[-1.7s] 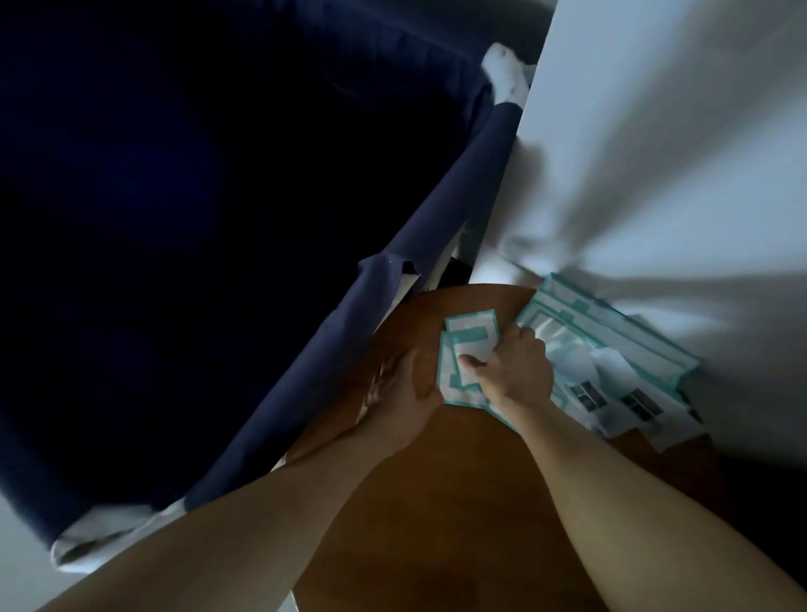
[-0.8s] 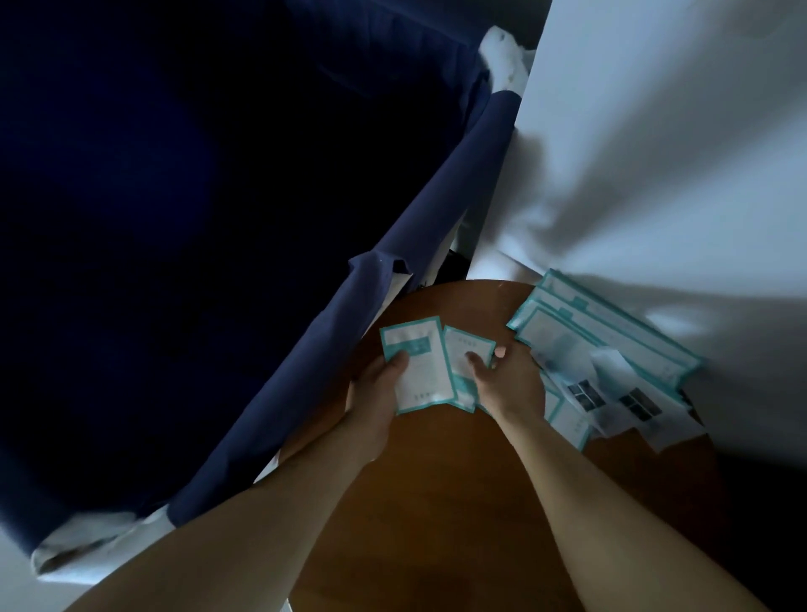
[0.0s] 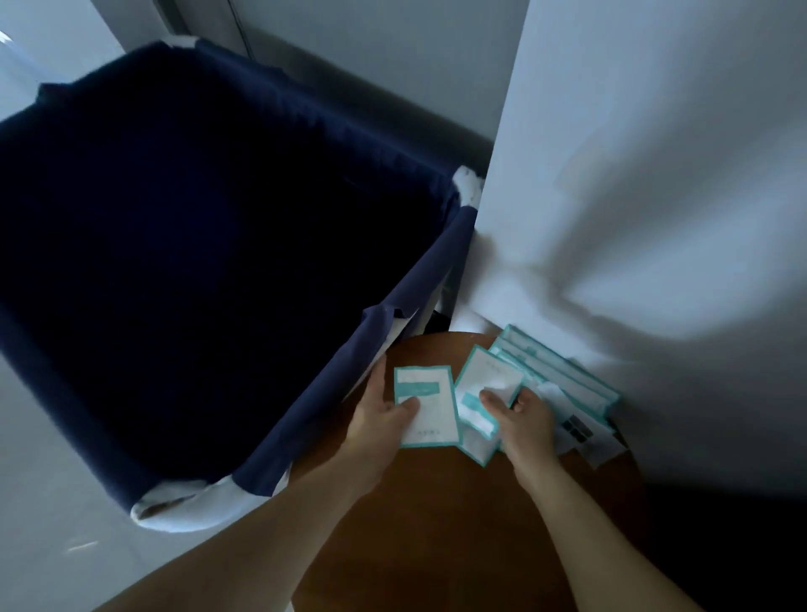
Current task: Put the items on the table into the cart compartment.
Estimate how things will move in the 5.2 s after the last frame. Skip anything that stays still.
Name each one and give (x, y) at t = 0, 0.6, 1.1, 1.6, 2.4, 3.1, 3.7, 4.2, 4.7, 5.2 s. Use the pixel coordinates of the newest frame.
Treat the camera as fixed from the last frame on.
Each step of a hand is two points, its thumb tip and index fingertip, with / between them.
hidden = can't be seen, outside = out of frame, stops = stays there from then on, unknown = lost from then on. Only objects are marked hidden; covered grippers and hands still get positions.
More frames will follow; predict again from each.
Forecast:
small white sachet with teal border: (425, 406) (505, 512) hidden hidden hidden hidden hidden hidden hidden hidden
small white sachet with teal border: (487, 391) (718, 611) hidden hidden hidden hidden hidden hidden hidden hidden
left hand: (419, 399)/(392, 356) (498, 516)/(483, 548) unknown
right hand: (480, 396)/(484, 394) (709, 595)/(725, 605) unknown

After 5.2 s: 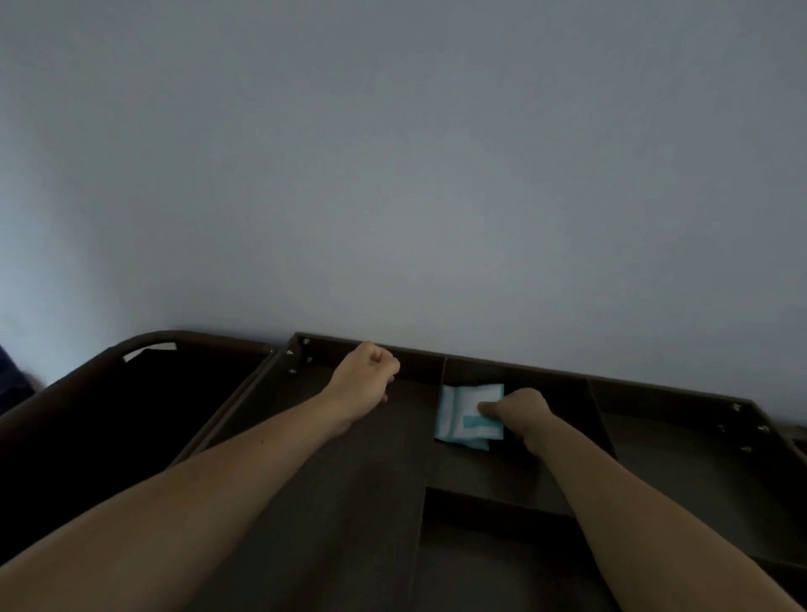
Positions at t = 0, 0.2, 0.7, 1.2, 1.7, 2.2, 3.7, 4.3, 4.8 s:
small white sachet with teal border: (478, 411) (473, 415) (468, 426) stops
small white sachet with teal border: hidden hidden hidden (33, 513) (33, 513) (33, 513) (7, 534) outside outside
small white sachet with teal border: hidden hidden hidden (74, 502) (74, 502) (74, 502) (67, 512) (43, 546) outside
left hand: (395, 359)/(394, 365) (378, 378)/(377, 377) (304, 400)/(295, 383) outside outside outside outside outside outside
right hand: (477, 411)/(492, 416) (477, 413)/(498, 413) (419, 384)/(437, 371) outside outside outside (31, 550)/(60, 520) (24, 540)/(62, 526) outside

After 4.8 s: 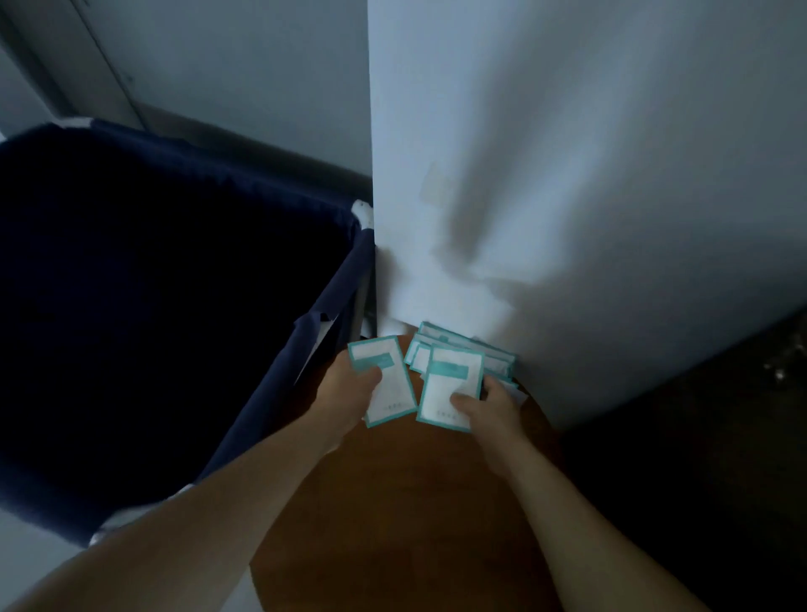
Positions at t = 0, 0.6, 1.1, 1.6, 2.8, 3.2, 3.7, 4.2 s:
small white sachet with teal border: (383, 380) (581, 266) hidden hidden hidden hidden outside outside
small white sachet with teal border: (450, 389) (747, 445) hidden hidden hidden hidden outside outside
left hand: (374, 371)/(374, 359) (582, 290)/(608, 254) unknown
right hand: (449, 402)/(452, 388) (778, 470)/(769, 432) unknown

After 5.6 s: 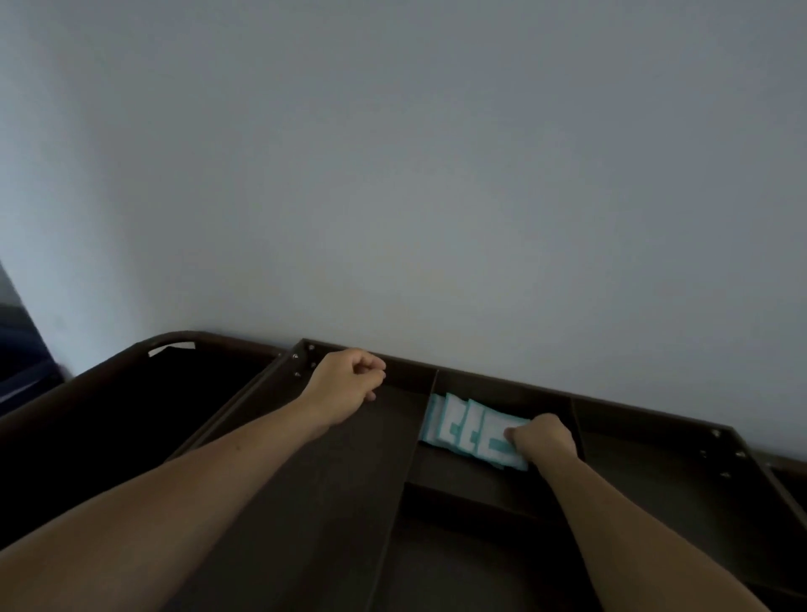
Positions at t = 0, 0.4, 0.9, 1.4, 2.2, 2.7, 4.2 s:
translucent packet with dark label: hidden hidden hidden (105, 471) (105, 471) (105, 471) (35, 460)
translucent packet with dark label: hidden hidden hidden (128, 465) (128, 465) (128, 465) (82, 459)
left hand: (380, 371)/(384, 371) (302, 394)/(306, 389) outside outside outside (18, 454)/(33, 448) (28, 448)/(37, 450)
right hand: (510, 434)/(531, 436) (485, 418)/(509, 401) outside/(50, 395) outside outside (69, 461)/(94, 456) (92, 462)/(95, 459)

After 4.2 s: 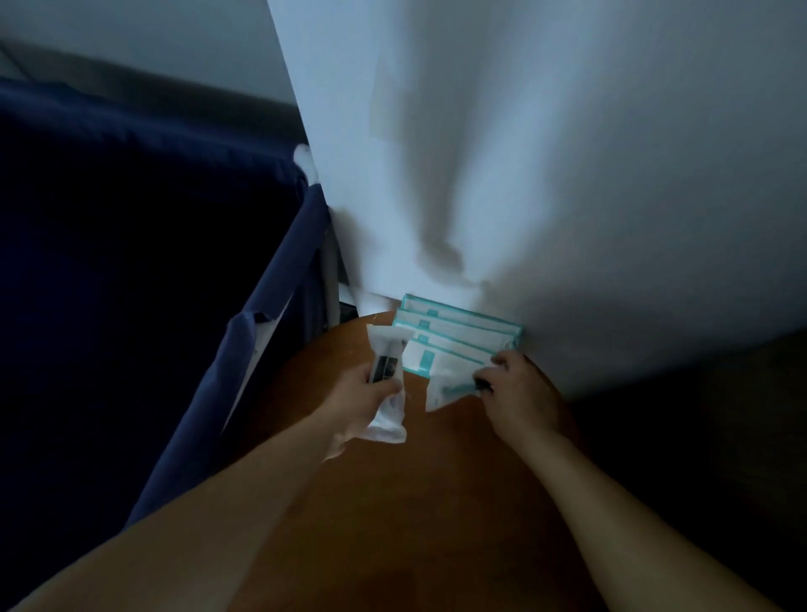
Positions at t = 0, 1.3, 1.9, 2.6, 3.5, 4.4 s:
translucent packet with dark label: (462, 382) hidden hidden hidden hidden outside

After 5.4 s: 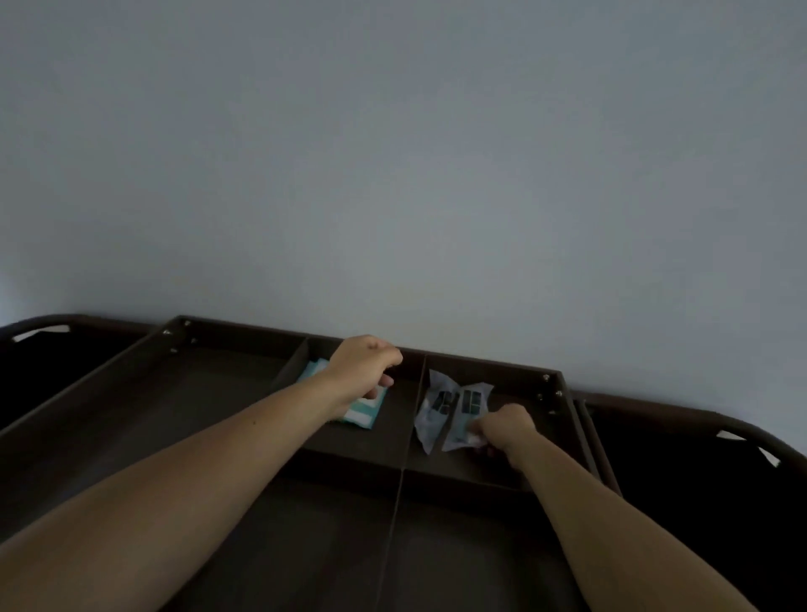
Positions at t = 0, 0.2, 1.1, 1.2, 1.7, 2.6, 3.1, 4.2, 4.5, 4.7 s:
long white packet with teal border: hidden hidden hidden hidden hidden (17, 466) (17, 466) outside outside outside
long white packet with teal border: hidden hidden hidden hidden hidden (4, 449) (4, 449) (4, 449) (1, 466) outside
left hand: (397, 353)/(398, 358) (347, 368)/(350, 369) outside outside outside outside outside outside outside outside
right hand: (471, 428)/(479, 432) (471, 423)/(480, 433) outside outside outside outside outside outside (9, 475)/(35, 457) (1, 479)/(22, 473)

